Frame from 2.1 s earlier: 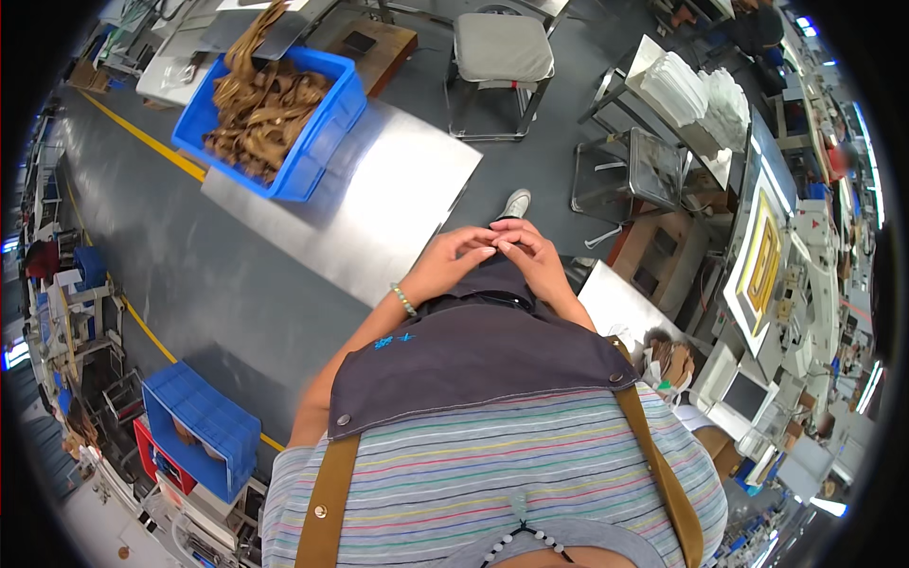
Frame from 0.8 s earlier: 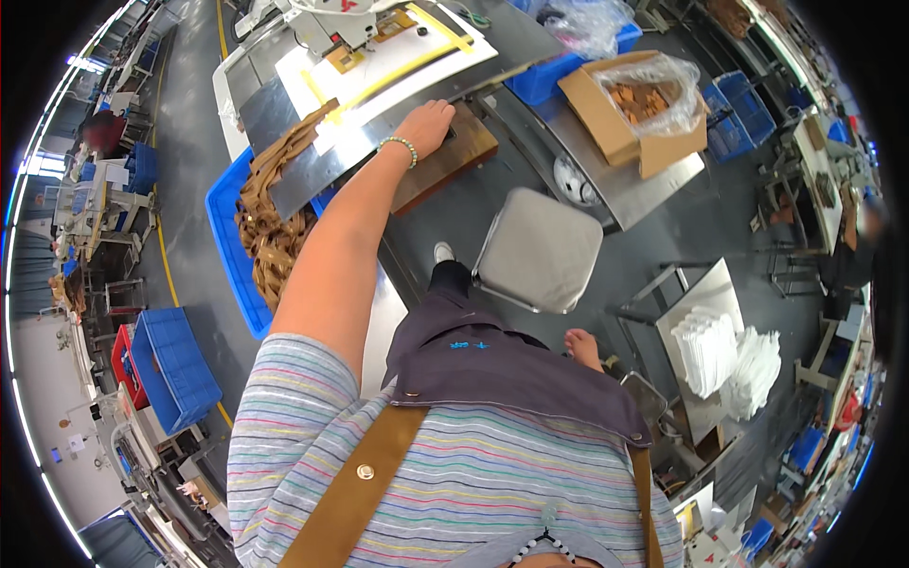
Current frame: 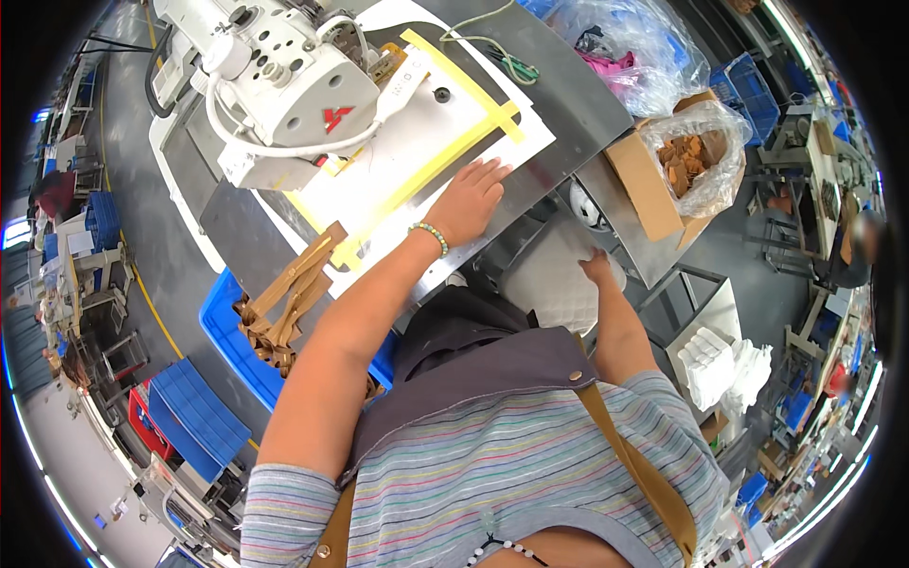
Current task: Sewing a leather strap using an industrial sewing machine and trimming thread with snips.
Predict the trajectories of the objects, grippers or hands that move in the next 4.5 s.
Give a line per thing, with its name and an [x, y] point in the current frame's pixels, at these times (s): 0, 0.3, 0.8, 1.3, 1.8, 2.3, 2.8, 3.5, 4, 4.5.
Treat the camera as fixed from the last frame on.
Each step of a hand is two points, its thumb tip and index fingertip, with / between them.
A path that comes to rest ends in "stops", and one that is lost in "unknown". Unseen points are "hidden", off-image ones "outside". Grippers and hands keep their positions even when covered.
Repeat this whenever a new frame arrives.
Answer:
gray padded stool: [557, 277] [567, 267] [589, 285] hidden hidden hidden hidden hidden hidden hidden
thin brown sewing thread: hidden hidden hidden [361, 213] [393, 176] [424, 144] [415, 132] [346, 119] [345, 124] [339, 127]
left hand: [498, 197]/[493, 197] [495, 202]/[494, 200] [497, 231]/[506, 215] [490, 222]/[498, 198] [466, 152]/[461, 146] [465, 157]/[455, 166] [441, 149]/[433, 152] [365, 143]/[353, 144] [355, 150]/[349, 148] [350, 151]/[346, 150]
right hand: [576, 262]/[593, 245] [582, 254]/[605, 238] [585, 263]/[609, 260] [556, 236]/[571, 228] [537, 149]/[519, 141] [465, 153]/[454, 152] [445, 134]/[438, 137] [354, 101]/[351, 101] [355, 112]/[355, 114] [355, 114]/[358, 119]

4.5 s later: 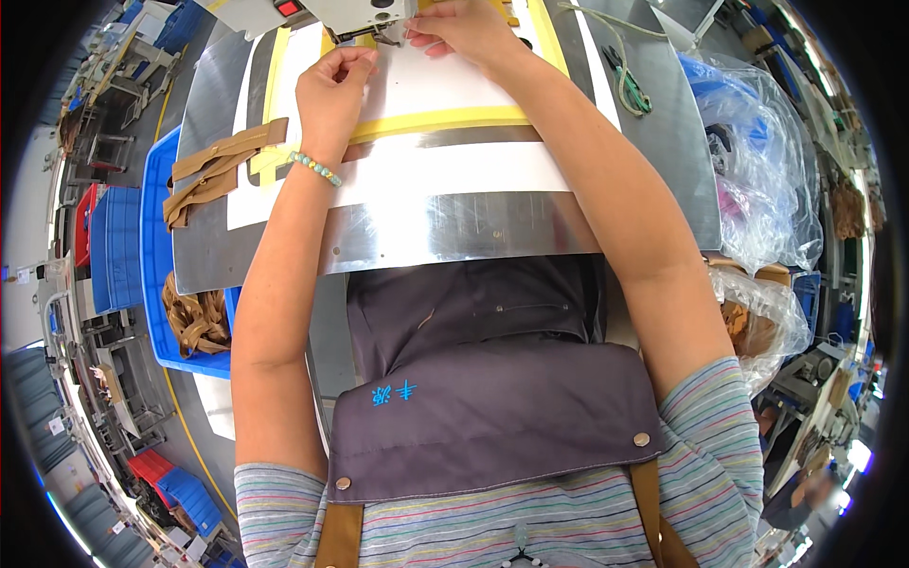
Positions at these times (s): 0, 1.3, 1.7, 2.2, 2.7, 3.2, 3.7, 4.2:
thin brown sewing thread: [393, 47] [388, 52] [383, 47] [367, 44] [372, 45] [378, 43] [423, 63] [410, 80]
left hand: [370, 58]/[370, 57] [370, 57]/[371, 55] [367, 56]/[369, 56] [353, 50]/[354, 51] [353, 52]/[355, 51] [359, 54]/[363, 52] [419, 108]/[416, 102] [389, 54]/[362, 39]
right hand: [408, 25]/[410, 36] [406, 28]/[407, 33] [400, 33]/[403, 29] [391, 32]/[396, 35] [392, 27]/[400, 25] [398, 37]/[406, 36] [435, 21]/[440, 16] [504, 29]/[493, 26]

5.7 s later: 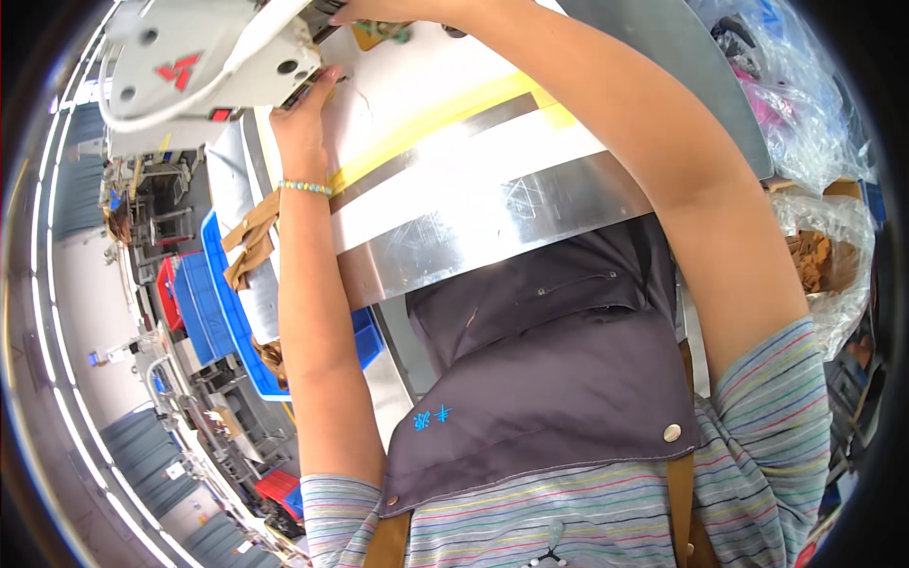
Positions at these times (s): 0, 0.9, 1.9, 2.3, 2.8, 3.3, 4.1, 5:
green thread snips: [372, 27] [382, 41] [320, 57] [319, 61] [320, 61] [322, 60] [321, 58] [326, 68]
left hand: [339, 75]/[323, 65] [334, 84]/[311, 75] [320, 93]/[296, 74] [320, 90]/[297, 71] [319, 89]/[297, 73] [320, 90]/[300, 70] [324, 86]/[288, 65] [328, 88]/[301, 62]
right hand: [343, 17]/[370, 14] [385, 43]/[376, 47] [335, 67]/[312, 67] [333, 71]/[312, 76] [333, 71]/[318, 77] [336, 58]/[304, 65] [321, 80]/[322, 66] [339, 78]/[337, 68]

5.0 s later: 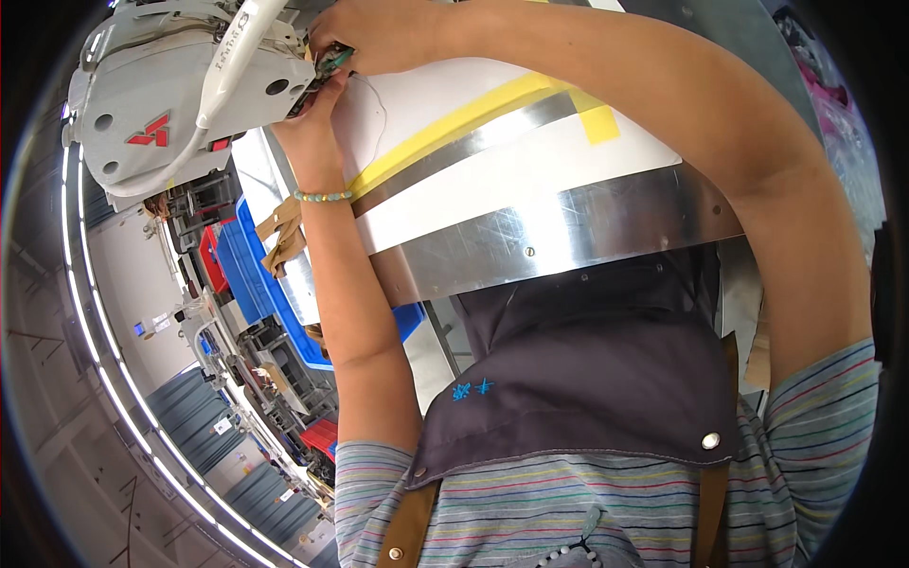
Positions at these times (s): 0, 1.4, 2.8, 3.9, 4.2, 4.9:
green thread snips: [332, 61] outside [358, 32] [352, 45] [352, 42] [361, 50]
left hand: [341, 78]/[306, 54] [365, 60]/[342, 46] [340, 65]/[325, 55] stops
right hand: [349, 69]/[346, 56] outside [355, 49]/[370, 32] [349, 60]/[390, 42] [351, 57]/[385, 32] [368, 57]/[383, 40]

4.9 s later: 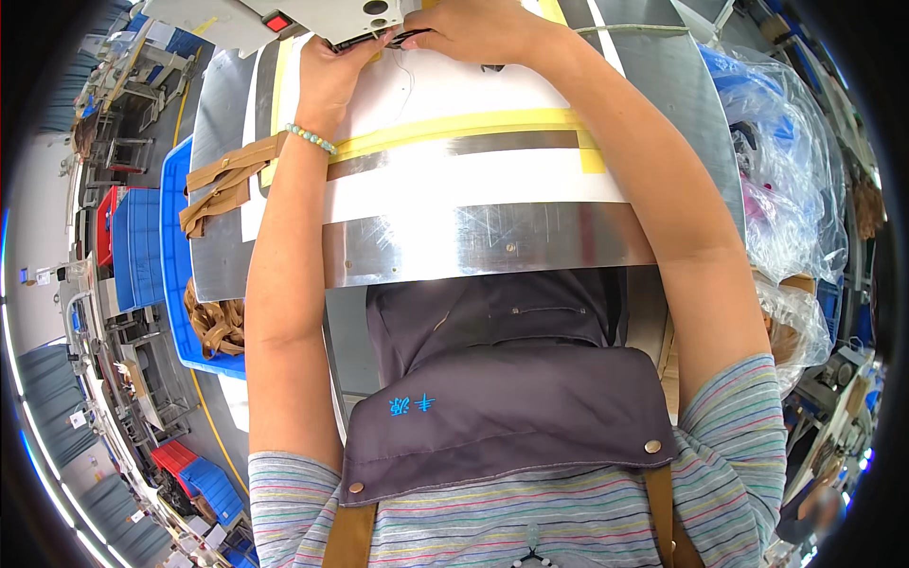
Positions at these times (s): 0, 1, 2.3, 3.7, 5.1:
green thread snips: [409, 35] [401, 38] [421, 25] [448, 8] [542, 29]
right hand: [415, 42]/[427, 38] [406, 52]/[429, 55] [416, 39]/[413, 35] [444, 26]/[472, 14] [410, 32]/[425, 24]

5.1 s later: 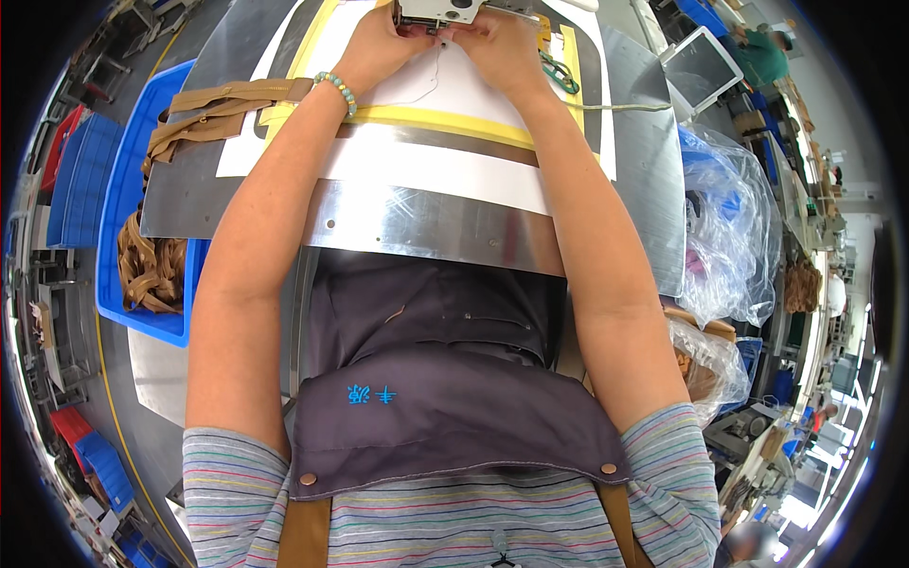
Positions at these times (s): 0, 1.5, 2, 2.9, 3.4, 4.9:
green thread snips: [555, 71] [555, 71] [550, 57] outside [459, 5] [435, 10]
left hand: [431, 41]/[429, 31] [432, 44]/[414, 33] [422, 27]/[412, 4] [401, 30]/[396, 3] [402, 29]/outside [405, 26]/outside
right hand: [446, 36]/[459, 34] [460, 21]/[467, 5] [558, 75]/[548, 62] [482, 14]/[478, 5] [473, 28]/[457, 21] [439, 28]/[428, 20]

